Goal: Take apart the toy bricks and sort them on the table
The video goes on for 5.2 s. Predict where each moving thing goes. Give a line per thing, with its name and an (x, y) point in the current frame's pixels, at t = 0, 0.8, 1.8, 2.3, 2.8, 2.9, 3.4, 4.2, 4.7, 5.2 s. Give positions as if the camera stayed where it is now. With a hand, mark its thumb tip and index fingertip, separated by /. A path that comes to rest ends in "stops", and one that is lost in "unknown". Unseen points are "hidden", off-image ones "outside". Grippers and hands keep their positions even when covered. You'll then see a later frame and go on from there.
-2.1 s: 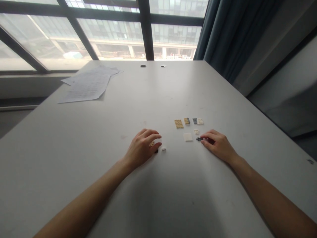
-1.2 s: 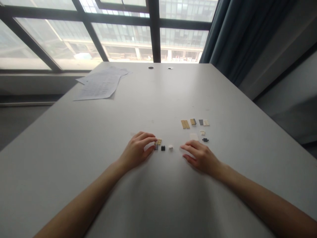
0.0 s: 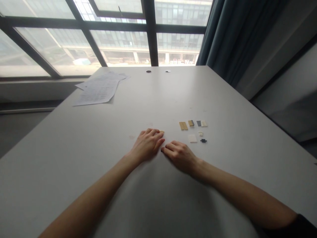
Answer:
small tan brick plate: (170, 138) (184, 135) stops
square black brick: (163, 150) (163, 150) (163, 150) (184, 149) (193, 146) (193, 147) stops
small gray bricks: (155, 149) (155, 149) (155, 150) (174, 148) (185, 144) stops
left hand: (163, 139)/(165, 136) (187, 143)/(186, 139) (154, 152)/(156, 145) (174, 149)/(176, 146) (185, 147)/(188, 141) (184, 148)/(187, 139) (185, 146)/(186, 143) (63, 166)/(79, 143) (141, 216)/(149, 169) (144, 217)/(153, 168)
right hand: (166, 153)/(165, 154) (193, 152)/(192, 156) (169, 154)/(167, 150) (185, 150)/(184, 151) (194, 148)/(192, 146) (193, 149)/(190, 145) (190, 151)/(188, 146) (219, 147)/(222, 125) (183, 218)/(163, 175) (181, 217)/(164, 173)

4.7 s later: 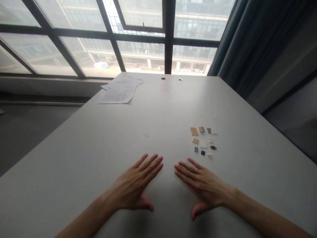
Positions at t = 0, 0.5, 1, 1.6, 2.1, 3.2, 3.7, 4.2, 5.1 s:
irregular black bricks: (213, 147) (213, 147) (213, 147) hidden hidden hidden hidden (131, 138) (129, 141)
left hand: (153, 208)/(164, 166) (156, 209)/(165, 166) (163, 171)/(163, 172) (203, 152)/(201, 127) (161, 148)/(158, 131) (135, 152)/(129, 133) (136, 147)/(126, 130) (131, 140)/(128, 131) (134, 142)/(130, 131)
right hand: (192, 216)/(176, 173) (191, 215)/(175, 172) (196, 172)/(193, 171) (196, 143)/(199, 127) (153, 144)/(154, 130) (132, 142)/(126, 133) (130, 139)/(126, 132) (132, 143)/(131, 132) (141, 142)/(139, 137)

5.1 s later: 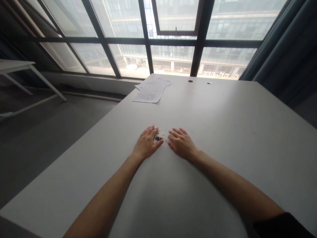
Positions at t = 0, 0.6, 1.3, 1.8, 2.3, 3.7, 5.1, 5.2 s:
irregular black bricks: (158, 138) (185, 138) (218, 138) stops
left hand: (162, 139)/(158, 128) (162, 134)/(160, 126) (133, 127)/(129, 112) (197, 206)/(205, 164) (195, 190)/(201, 164) (206, 139)/(208, 131) (188, 136)/(184, 137) (189, 136)/(186, 138)
right hand: (168, 142)/(167, 136) (167, 143)/(170, 140) (273, 138)/(249, 134) (231, 227)/(217, 178) (225, 209)/(216, 182) (203, 144)/(207, 130) (210, 141)/(209, 134) (210, 142)/(209, 135)

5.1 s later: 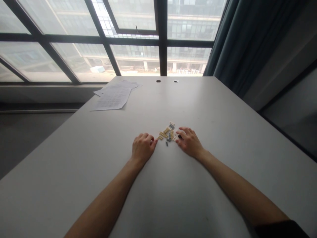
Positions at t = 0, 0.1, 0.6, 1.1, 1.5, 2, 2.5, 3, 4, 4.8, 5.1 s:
long tan brick plate: (163, 134) (163, 134) (164, 135) (162, 135) (154, 138) (157, 156) stops
left hand: (157, 140)/(154, 142) (157, 140)/(155, 142) (160, 135)/(164, 131) (158, 135)/(158, 134) (150, 140)/(150, 140) (156, 149)/(160, 148) (156, 161)/(157, 149) stops
right hand: (177, 140)/(176, 133) (178, 141)/(176, 134) (178, 140)/(177, 134) (178, 140)/(177, 134) (178, 140)/(177, 134) (179, 139)/(178, 134) (185, 134)/(183, 130) (179, 136)/(175, 131) (174, 136)/(173, 130) (173, 136)/(172, 130) (173, 136)/(170, 131)

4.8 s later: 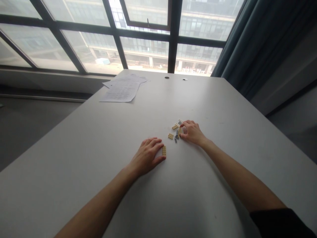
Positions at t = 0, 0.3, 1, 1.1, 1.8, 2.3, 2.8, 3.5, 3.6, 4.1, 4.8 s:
narrow tan brick strip: (180, 132) (180, 131) (179, 134) (178, 137) (172, 151) (171, 150) (173, 150) (172, 150) (171, 150) (173, 150) (167, 151)
left hand: (164, 156)/(165, 146) (164, 157)/(165, 147) (163, 156)/(165, 146) (164, 157)/(165, 145) (168, 152)/(169, 151) (166, 154)/(167, 155) (168, 157)/(170, 157) (169, 161)/(173, 160) (169, 161)/(172, 160) (166, 157)/(163, 152) (161, 156)/(164, 146)
right hand: (181, 133)/(180, 128) (181, 133)/(179, 128) (181, 135)/(178, 134) (180, 139)/(177, 138) (174, 152)/(174, 150) (175, 151)/(175, 150) (176, 149)/(176, 147) (173, 156)/(171, 143) (173, 158)/(170, 143) (175, 153)/(170, 143) (167, 158)/(168, 147)

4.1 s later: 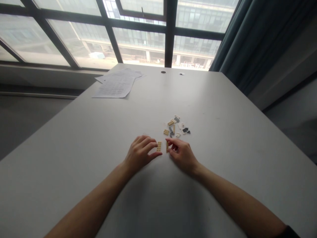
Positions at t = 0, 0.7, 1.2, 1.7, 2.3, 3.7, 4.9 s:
narrow tan brick strip: (167, 147) (162, 148) (162, 148) (165, 139) hidden (162, 147) (162, 148)
left hand: (161, 153)/(157, 149) (157, 153)/(159, 142) (157, 153)/(159, 142) (157, 152)/(159, 143) (158, 153)/(159, 143) (158, 153)/(159, 142) (158, 153)/(159, 139)
right hand: (170, 149)/(165, 140) (162, 154)/(163, 144) (162, 154)/(162, 143) (170, 143)/(164, 139) (165, 148)/(164, 149) (162, 155)/(161, 140) (166, 157)/(163, 142)

